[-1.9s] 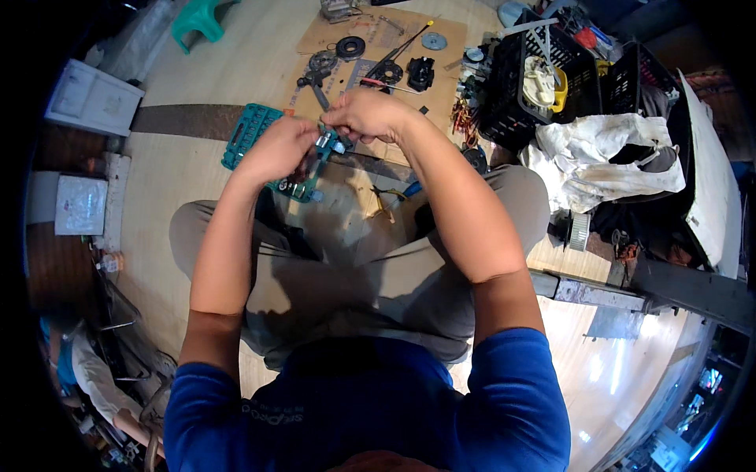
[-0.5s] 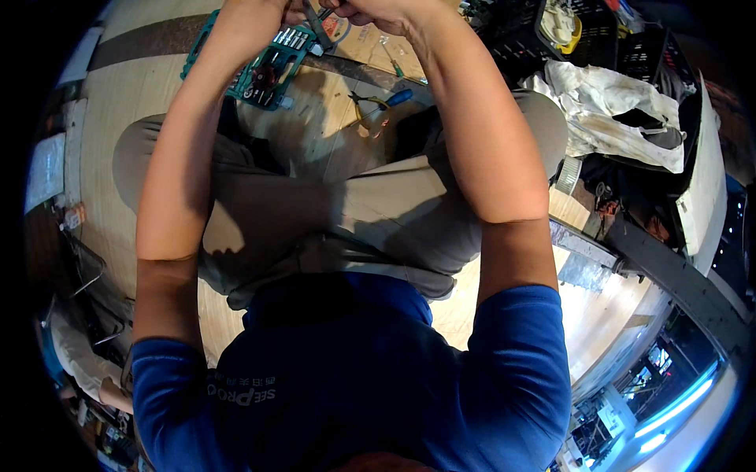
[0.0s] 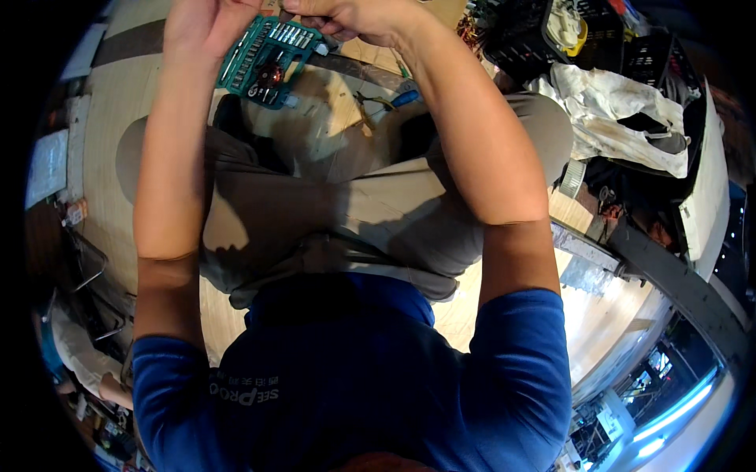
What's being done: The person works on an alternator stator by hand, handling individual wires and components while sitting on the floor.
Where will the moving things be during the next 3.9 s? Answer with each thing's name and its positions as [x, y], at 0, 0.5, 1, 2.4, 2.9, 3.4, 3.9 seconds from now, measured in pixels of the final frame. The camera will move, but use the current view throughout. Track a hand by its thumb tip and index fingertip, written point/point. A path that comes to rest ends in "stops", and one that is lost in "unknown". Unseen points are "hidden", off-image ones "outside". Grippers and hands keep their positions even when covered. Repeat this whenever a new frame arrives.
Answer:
copper wire bundle: [330, 10] [330, 7] outside [315, 4] outside hidden hidden
flat gray metal blade: [323, 28] [325, 27] hidden hidden outside hidden hidden
left hand: outside [311, 1]/[306, 16] outside outside outside outside/[320, 5] outside/[291, 12]
right hand: [287, 1]/[287, 15] outside [290, 1]/[292, 12] outside outside outside outside

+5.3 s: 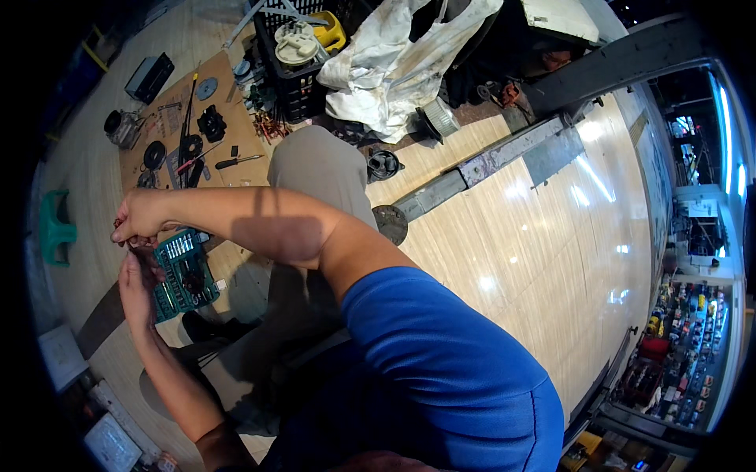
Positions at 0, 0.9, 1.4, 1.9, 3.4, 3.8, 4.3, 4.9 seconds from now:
copper wire bundle: [134, 245] [135, 248] [150, 226] [138, 234] [70, 293] [90, 253] [110, 239] [112, 243]
left hand: [129, 250]/[146, 253] [135, 252]/[150, 259] [153, 239]/[158, 238] [149, 246]/[166, 259] [80, 285]/[90, 275] [102, 258]/[113, 250] [120, 242]/[135, 235] [125, 242]/[137, 232]
right hand: [116, 243]/[124, 244] [118, 238]/[127, 241] [129, 217]/[137, 224] [124, 212]/[135, 221] [135, 199]/[141, 203] [139, 204]/[140, 195] [141, 248]/[141, 254] [143, 244]/[148, 245]

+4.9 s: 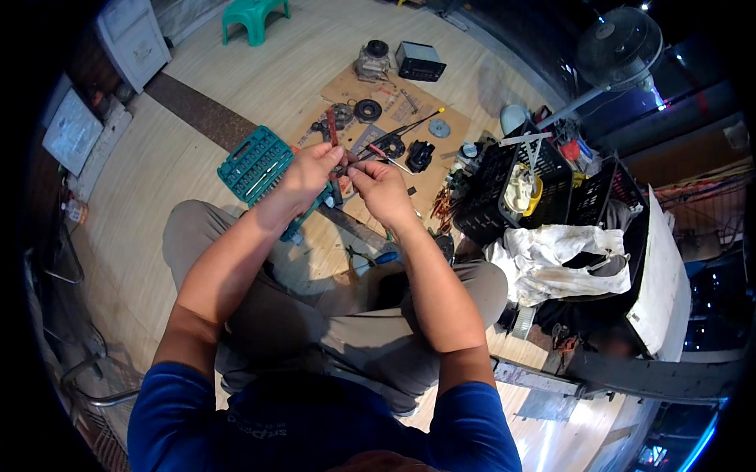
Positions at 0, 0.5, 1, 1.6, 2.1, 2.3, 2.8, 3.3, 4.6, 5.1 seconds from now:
copper wire bundle: [333, 130] [351, 147] [352, 175] [358, 168] [355, 162] [358, 166] [365, 192] [370, 145] [385, 155] [381, 154]
left hand: [343, 148]/[354, 157] [350, 167]/[337, 170] [348, 184]/[339, 196] [351, 176]/[349, 183] [347, 165]/[344, 173] [341, 166]/[337, 170] [343, 183]/[340, 187] [343, 156]/[342, 158] [359, 169]/[350, 177] [357, 170]/[349, 174]
right hand: [351, 171]/[347, 175] [358, 176]/[362, 172] [359, 186]/[357, 167] [363, 176]/[367, 157] [363, 177]/[367, 161] [363, 181]/[366, 172] [369, 180]/[365, 176] [360, 162]/[355, 160] [372, 157]/[370, 170] [368, 158]/[364, 171]

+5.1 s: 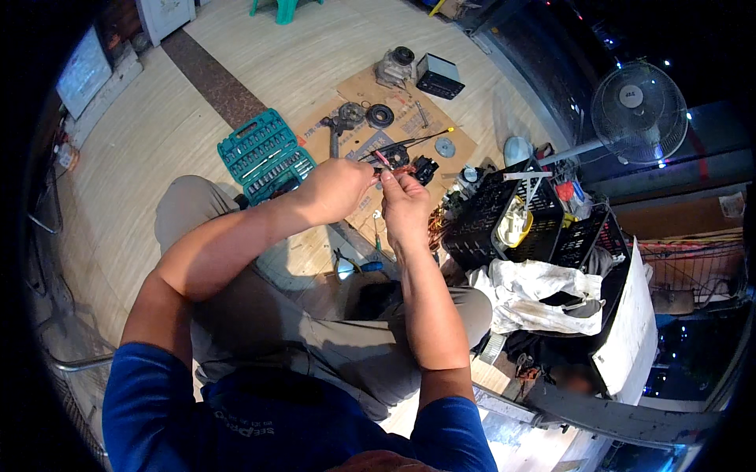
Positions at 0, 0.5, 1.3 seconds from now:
left hand: [373, 182]/[363, 185] [377, 178]/[379, 194] [376, 184]/[373, 193]

